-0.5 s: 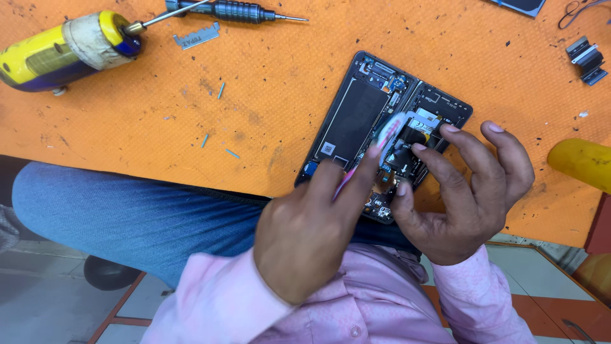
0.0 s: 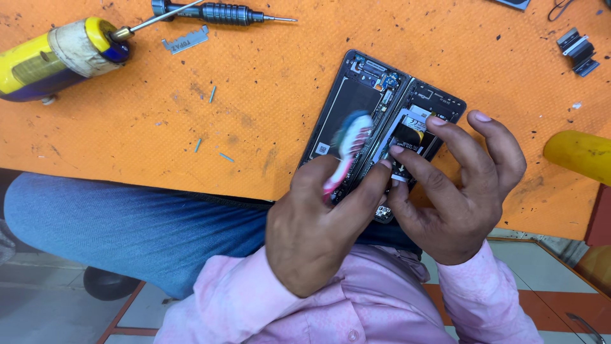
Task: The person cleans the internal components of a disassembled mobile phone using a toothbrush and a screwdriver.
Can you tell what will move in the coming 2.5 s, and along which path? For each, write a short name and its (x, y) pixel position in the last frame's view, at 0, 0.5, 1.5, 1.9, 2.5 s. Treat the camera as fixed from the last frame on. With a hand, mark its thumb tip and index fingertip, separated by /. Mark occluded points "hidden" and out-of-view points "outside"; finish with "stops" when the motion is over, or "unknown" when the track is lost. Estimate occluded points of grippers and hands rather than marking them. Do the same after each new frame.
pink and white toothbrush: (342, 167) (357, 156) (348, 111) (372, 123) (384, 128)
left hand: (367, 203)/(385, 173) (384, 179)/(377, 159) (379, 164)/(375, 134) (376, 157)/(376, 141) (383, 159)/(379, 141)
right hand: (399, 174)/(401, 153) (403, 167)/(407, 149) (400, 152)/(411, 141) (400, 157)/(408, 145) (399, 148)/(407, 140)

